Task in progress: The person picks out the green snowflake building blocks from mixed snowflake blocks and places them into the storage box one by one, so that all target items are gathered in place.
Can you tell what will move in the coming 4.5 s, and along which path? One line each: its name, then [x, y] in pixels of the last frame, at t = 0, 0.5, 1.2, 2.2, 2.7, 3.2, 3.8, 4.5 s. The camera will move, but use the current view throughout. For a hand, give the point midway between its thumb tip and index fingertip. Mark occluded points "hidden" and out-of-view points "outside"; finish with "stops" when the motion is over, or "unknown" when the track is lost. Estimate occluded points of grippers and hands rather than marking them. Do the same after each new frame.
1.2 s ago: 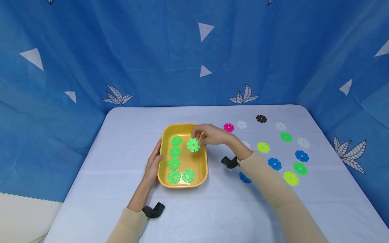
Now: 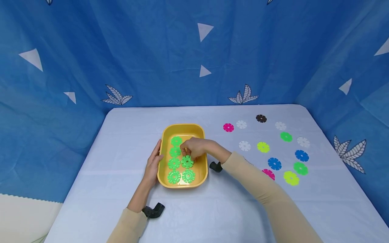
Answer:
green snowflake block: [301, 169] [301, 169] [301, 169] [301, 169] [302, 167] [301, 165] [285, 149] [216, 134]
right hand: [188, 160] [188, 160] [222, 151] [307, 166] [305, 170] [305, 167] [289, 147] [216, 130]

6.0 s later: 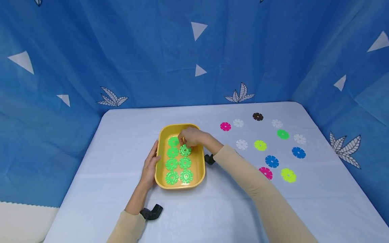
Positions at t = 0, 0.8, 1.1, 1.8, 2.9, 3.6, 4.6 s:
green snowflake block: [283, 134] [283, 134] [283, 134] [283, 134] [283, 133] [283, 132] [264, 125]
right hand: [184, 147] [184, 147] [182, 144] [220, 140] [287, 134] [289, 133] [269, 122]

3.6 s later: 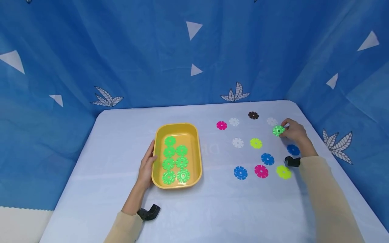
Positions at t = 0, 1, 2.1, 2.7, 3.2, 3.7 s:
green snowflake block: [278, 130] [260, 123] [194, 124] [181, 136] stops
right hand: [284, 131] [264, 121] [194, 120] [180, 130] [180, 133] [184, 130]

